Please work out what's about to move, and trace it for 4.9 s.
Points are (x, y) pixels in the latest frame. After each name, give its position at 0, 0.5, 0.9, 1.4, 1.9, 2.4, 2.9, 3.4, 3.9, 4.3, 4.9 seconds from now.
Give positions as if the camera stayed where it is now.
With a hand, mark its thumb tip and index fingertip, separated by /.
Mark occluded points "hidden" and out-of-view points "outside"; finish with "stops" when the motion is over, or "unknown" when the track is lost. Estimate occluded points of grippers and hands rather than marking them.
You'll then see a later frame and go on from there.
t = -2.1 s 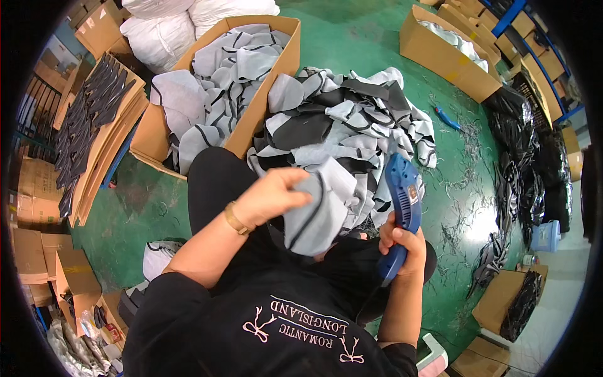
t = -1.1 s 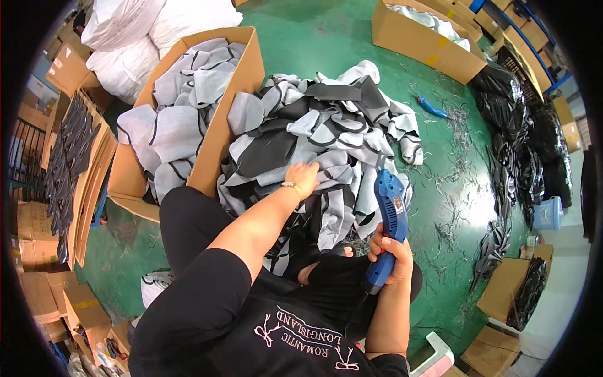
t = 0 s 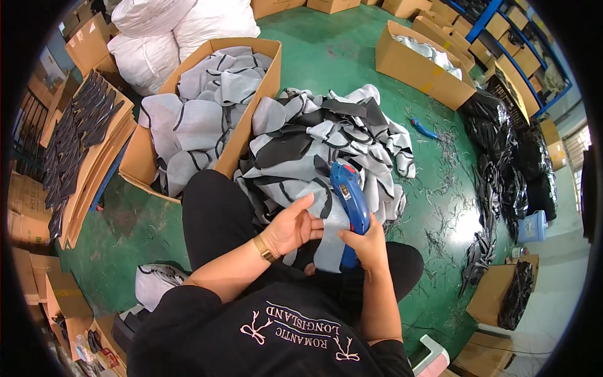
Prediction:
blue electric scissors: (351, 203) (378, 214) (360, 250) (362, 246) (361, 243) (349, 206) (363, 255) (364, 254) (365, 246) (375, 211) (373, 232)
gray fabric piece with black trim: (318, 209) (307, 196) (302, 190) (301, 189) (305, 195) (316, 204) (306, 195) (310, 201) (313, 212) (325, 221) (319, 220)
left hand: (312, 203)/(325, 202) (317, 198)/(318, 187) (320, 197)/(318, 183) (321, 202)/(317, 183) (319, 219)/(320, 193) (331, 216)/(335, 206) (316, 196)/(318, 184) (320, 207)/(322, 194) (321, 224)/(325, 211) (329, 232)/(336, 206) (326, 205)/(329, 189)
right hand: (339, 234)/(350, 218) (367, 248)/(370, 233) (352, 276)/(357, 264) (357, 272)/(361, 259) (357, 271)/(357, 256) (336, 237)/(349, 222) (360, 281)/(360, 267) (360, 282)/(360, 267) (360, 277)/(360, 262) (364, 240)/(363, 228) (372, 261)/(363, 246)

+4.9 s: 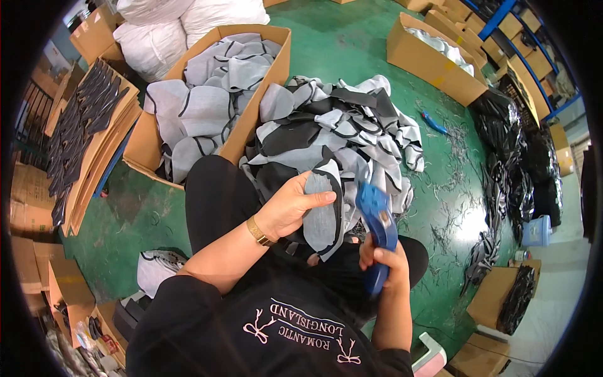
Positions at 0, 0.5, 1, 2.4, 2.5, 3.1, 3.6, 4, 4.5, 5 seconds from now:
blue electric scissors: (380, 224) (368, 253) (383, 229) (372, 254) (372, 255) (373, 256) (382, 220) (391, 214) (360, 214) (367, 244)
gray fabric piece with black trim: (324, 209) (324, 211) (327, 208) (323, 197) (323, 197) (320, 208) (331, 216) (336, 223) (336, 234) (312, 184)
left hand: (332, 195)/(336, 178) (337, 203)/(346, 177) (338, 203)/(345, 184) (331, 204)/(328, 198) (331, 205)/(328, 199) (320, 219)/(320, 209) (320, 238)/(328, 224) (333, 241)/(345, 196) (342, 200)/(355, 199) (330, 187)/(330, 176)
right hand: (377, 254)/(368, 238) (366, 283)/(359, 272) (375, 258)/(371, 245) (364, 283)/(367, 268) (363, 283)/(367, 268) (367, 284)/(367, 266) (367, 255)/(368, 239) (375, 242)/(377, 231) (350, 248)/(360, 231) (359, 275)/(361, 261)

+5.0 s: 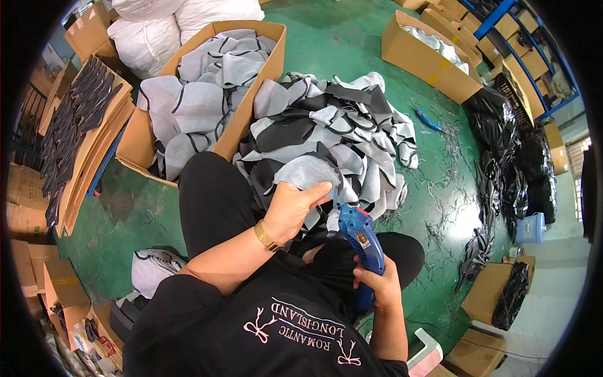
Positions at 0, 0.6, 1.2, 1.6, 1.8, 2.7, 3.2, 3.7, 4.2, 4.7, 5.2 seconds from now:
blue electric scissors: (364, 241) (371, 242) (374, 244) (382, 211) (366, 187) (368, 260) (369, 250) (360, 193) (367, 247) stops
gray fabric piece with black trim: (309, 181) (314, 184) (317, 192) (331, 204) (336, 201) (332, 195) (336, 200) (330, 211) (324, 198) (320, 214) (321, 214)
left hand: (327, 183)/(327, 172) (330, 194)/(333, 181) (321, 206)/(330, 200) (327, 219)/(342, 204) (334, 234)/(346, 221) (337, 202)/(343, 192) (339, 215)/(346, 202) (343, 216)/(348, 214) (324, 191)/(328, 186) (323, 201)/(325, 195) (323, 206)/(324, 200)
right hand: (356, 272)/(358, 258) (363, 272)/(363, 258) (369, 275)/(369, 257) (368, 245)/(370, 231) (351, 223)/(363, 210) (365, 289)/(360, 276) (365, 277)/(358, 266) (346, 228)/(358, 214) (364, 274)/(364, 260) stops

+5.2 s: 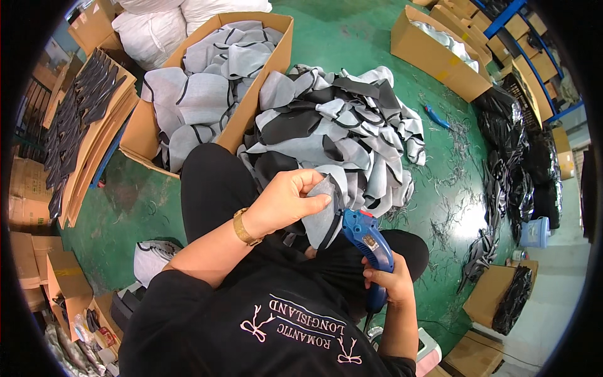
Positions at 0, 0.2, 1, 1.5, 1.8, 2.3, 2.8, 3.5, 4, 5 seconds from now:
blue electric scissors: (370, 245) (369, 245) (388, 225) (368, 245) (368, 240) (406, 208) (401, 203) (362, 190) (382, 190) (350, 197)
gray fabric piece with black trim: (323, 209) (320, 213) (327, 216) (324, 209) (322, 214) (183, 85) (175, 147) stops
gray fabric piece with black trim: (275, 167) (275, 167) (275, 167) (275, 167) (275, 167) (275, 167) (287, 184) (327, 232) (344, 233) (310, 194)
left hand: (326, 201)/(327, 195) (321, 202)/(322, 196) (329, 205)/(326, 204) (326, 192)/(327, 177) (325, 197)/(328, 182) (139, 108)/(135, 101) (312, 209)/(307, 212) (341, 187)/(351, 194) (333, 246)/(328, 245) (327, 205)/(328, 188)
right hand: (365, 275)/(365, 257) (363, 274)/(364, 260) (377, 261)/(375, 245) (364, 275)/(364, 257) (363, 269)/(364, 253) (397, 231)/(392, 218) (396, 224)/(389, 215) (355, 217)/(361, 206) (370, 209)/(375, 201) (341, 228)/(352, 214)

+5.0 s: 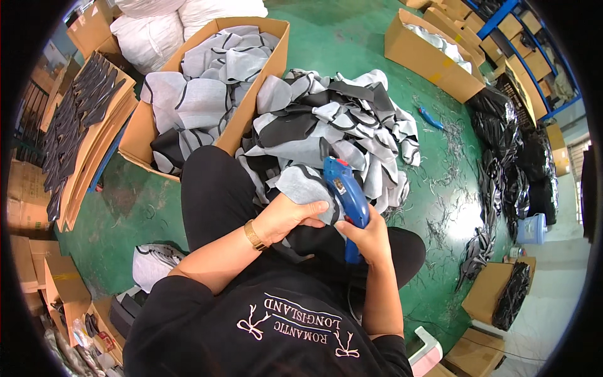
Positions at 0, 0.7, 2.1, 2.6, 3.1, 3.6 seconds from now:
blue electric scissors: (347, 196) (356, 234) (354, 188) (355, 231) (356, 230) (356, 225)
gray fabric piece with black trim: (309, 193) (291, 174) (298, 177) (292, 167) (297, 174) (301, 180)
left hand: (325, 204)/(325, 187) (316, 185)/(317, 171) (313, 179)/(313, 165) (309, 168)/(312, 156) (312, 179)/(313, 164) (312, 192)/(313, 180)
right hand: (339, 226)/(349, 213) (350, 264)/(353, 251) (347, 220)/(352, 206) (353, 261)/(353, 247) (352, 262)/(354, 247) (351, 257)/(351, 242)

